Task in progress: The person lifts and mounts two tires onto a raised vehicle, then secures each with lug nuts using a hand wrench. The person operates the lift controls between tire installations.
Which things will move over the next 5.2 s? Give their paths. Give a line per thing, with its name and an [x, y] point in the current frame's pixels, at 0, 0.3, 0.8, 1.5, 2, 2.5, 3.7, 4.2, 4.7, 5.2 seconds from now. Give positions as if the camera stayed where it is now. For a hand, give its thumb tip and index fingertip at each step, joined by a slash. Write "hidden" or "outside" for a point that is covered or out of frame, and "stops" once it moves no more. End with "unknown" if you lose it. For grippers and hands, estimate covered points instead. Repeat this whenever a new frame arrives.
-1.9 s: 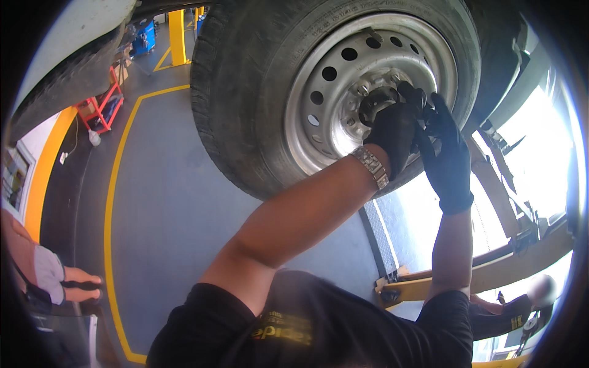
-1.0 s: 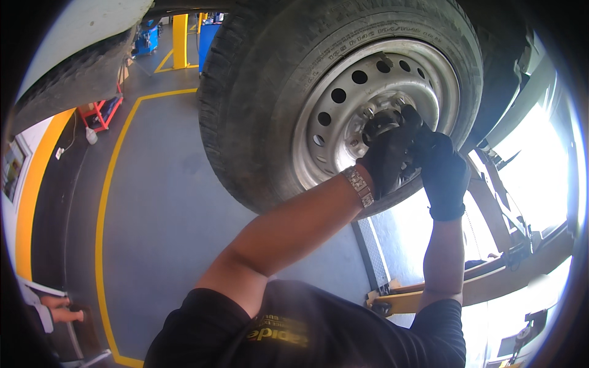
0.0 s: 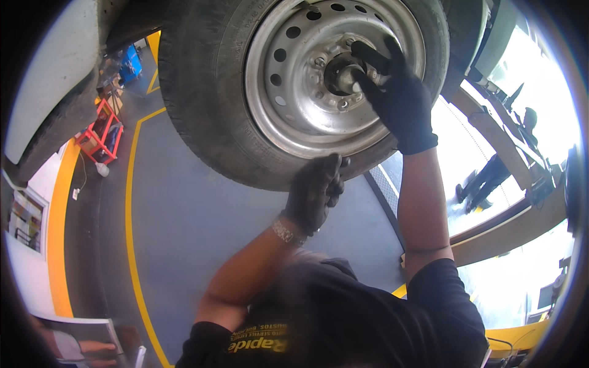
black deep socket: [370, 56] [368, 55] [356, 53] [376, 254] [344, 268] hidden [433, 247] [381, 263] [369, 213] [363, 174]
silver lug nut: hidden [318, 229] [318, 229] [318, 229] [318, 229] hidden [424, 251] [413, 227] [397, 197] [373, 160]
left hand: [334, 158]/[347, 168] [296, 226]/[305, 233] [306, 234]/[310, 236] [320, 257]/[324, 259] [319, 260]/[318, 260] [307, 237]/[305, 236] [400, 251]/[401, 246] [356, 253]/[366, 246] [364, 191]/[365, 198] [363, 172]/[374, 174]
right hand: [364, 69]/[380, 64] [366, 64]/[377, 51] [346, 64]/[341, 50] [383, 237]/[377, 237] [345, 262]/[341, 264] [327, 285]/[322, 287] [445, 229]/[435, 225] [387, 262]/[405, 255] [370, 227]/[371, 222] [362, 196]/[374, 176]

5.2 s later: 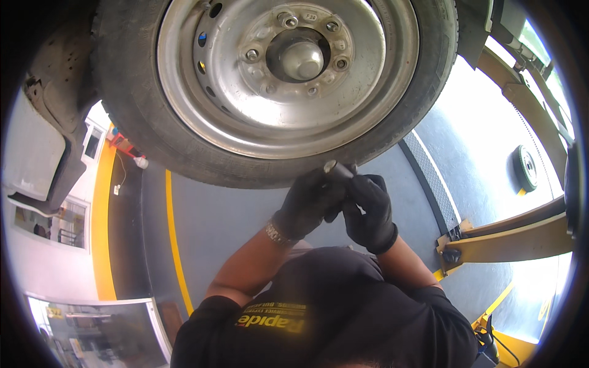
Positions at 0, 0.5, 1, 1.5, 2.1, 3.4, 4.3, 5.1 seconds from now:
black deep socket: [341, 174] [338, 124] [336, 121] [337, 119] [340, 120] [327, 106] stops
silver lug nut: [329, 167] [324, 105] [323, 101] [326, 100] hidden hidden hidden hidden
left hand: [328, 177]/[352, 175] [360, 172]/[360, 153] [366, 171]/[366, 144] [365, 177]/[367, 166] [362, 182]/[366, 171] [359, 181]/[364, 161] [357, 180]/[365, 153] [358, 184]/[362, 162]
right hand: [343, 199]/[351, 179] [344, 148]/[356, 125] [339, 143]/[351, 123] [341, 139]/[351, 117] [340, 151]/[344, 132] [320, 130]/[322, 100] [317, 138]/[324, 106] [330, 133]/[331, 101]

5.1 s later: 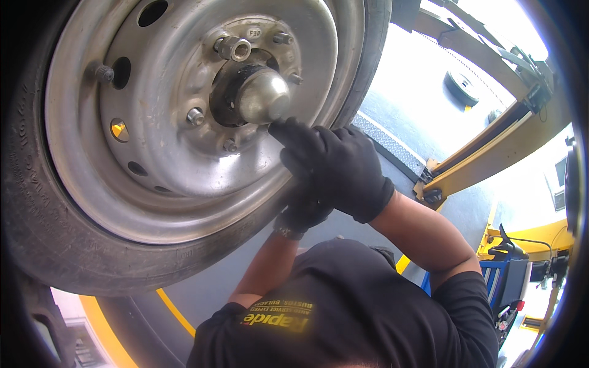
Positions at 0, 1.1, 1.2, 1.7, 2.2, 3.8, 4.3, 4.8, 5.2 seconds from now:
black deep socket: [285, 134] [370, 196] [366, 202] [352, 192] [316, 87] [328, 100] [317, 92] [346, 108] [324, 246]
silver lug nut: hidden [332, 193] [341, 195] [354, 182] hidden hidden [300, 78] [315, 84] [315, 84]
left hand: [337, 189]/[331, 165] [319, 182]/[339, 179] [319, 182]/[343, 179] [349, 188]/[337, 161] [299, 102]/[329, 86] [299, 87]/[333, 92] [317, 203]/[323, 202] [313, 228]/[316, 207] [287, 233]/[293, 206]
right hand: [304, 159]/[292, 124] [376, 212]/[378, 179] [372, 216]/[374, 187] [351, 212]/[356, 184] [331, 110]/[315, 85] [340, 129]/[342, 87] [327, 114]/[316, 86] [348, 122]/[348, 104] [339, 251]/[338, 230]

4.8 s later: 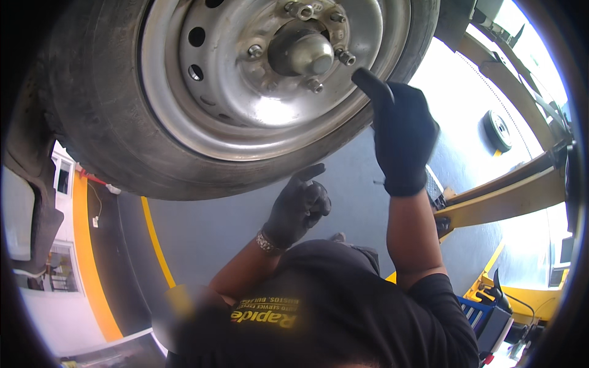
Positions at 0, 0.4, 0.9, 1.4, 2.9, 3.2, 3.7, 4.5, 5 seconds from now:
black deep socket: [370, 85] [323, 201] [337, 207] [335, 215] [302, 105] [304, 102] [303, 104] [299, 101] [304, 100]
silver lug nut: hidden [297, 184] [310, 200] [309, 213] hidden hidden hidden [270, 87] [272, 86]
left hand: [318, 189]/[326, 174] [294, 179]/[306, 161] [315, 207]/[317, 203] [317, 224]/[328, 190] [282, 99]/[310, 105] [299, 108]/[326, 116] [293, 117]/[326, 129] [304, 190]/[315, 182] [282, 177]/[301, 162]
right hand: [370, 95]/[373, 83] [335, 213]/[339, 185] [346, 221]/[346, 195] [345, 228]/[346, 204] [318, 140]/[321, 105] [321, 136]/[328, 107] [320, 136]/[321, 109] [307, 129]/[302, 94] [317, 118]/[303, 88]

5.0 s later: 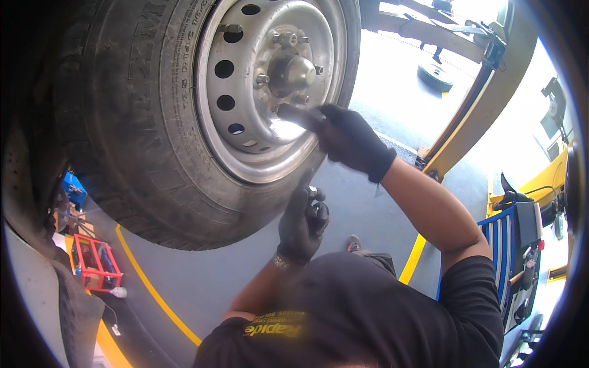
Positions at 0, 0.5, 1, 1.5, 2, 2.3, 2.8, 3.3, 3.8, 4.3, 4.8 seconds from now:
black deep socket: [297, 116] [327, 138] [341, 185] [336, 166] [275, 88] [281, 87] [278, 83] [291, 86] [293, 86] [283, 87] [275, 80]
silver lug nut: [313, 191] [296, 182] [322, 176] [323, 153] [287, 110] [263, 83] [263, 82] [263, 82] hidden hidden hidden
left hand: [302, 191]/[310, 173] [297, 188]/[290, 163] [310, 167]/[316, 151] [309, 145]/[327, 133] [273, 110]/[306, 95] [263, 97]/[288, 81] [282, 87]/[300, 76] [273, 86]/[294, 76] [269, 80]/[295, 69] [317, 146]/[333, 141] [329, 187]/[339, 190]
right hand: [313, 126]/[293, 107] [345, 147]/[326, 146] [356, 198]/[353, 163] [346, 183]/[351, 157] [300, 112]/[283, 81] [309, 112]/[296, 76] [312, 109]/[302, 74] [314, 108]/[320, 81] [309, 112]/[305, 74] [302, 113]/[292, 84] [300, 88]/[276, 71]

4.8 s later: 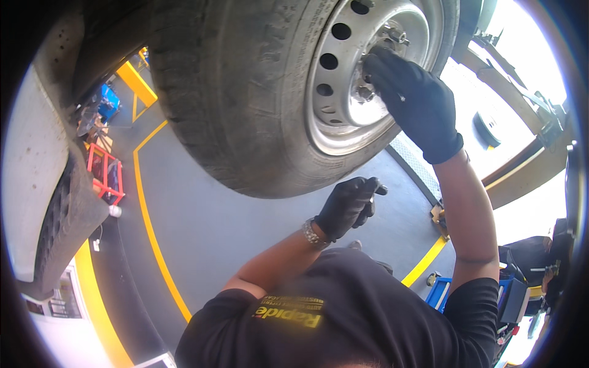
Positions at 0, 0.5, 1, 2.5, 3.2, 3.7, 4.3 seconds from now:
black deep socket: [373, 64] [391, 178] [420, 175] [425, 73] [421, 56] [418, 56] [424, 58]
silver lug nut: [371, 198] [375, 164] [413, 156] hidden hidden hidden hidden
left hand: [376, 183]/[381, 189] [368, 167]/[375, 142] [408, 152]/[415, 137] [407, 80]/[421, 69] [400, 46]/[418, 53] [407, 49]/[420, 49] [414, 60]/[424, 52]
right hand: [391, 81]/[378, 57] [391, 194]/[401, 168] [410, 186]/[428, 163] [432, 93]/[434, 72] [432, 75]/[434, 53] [423, 79]/[425, 58] [425, 72]/[421, 55]

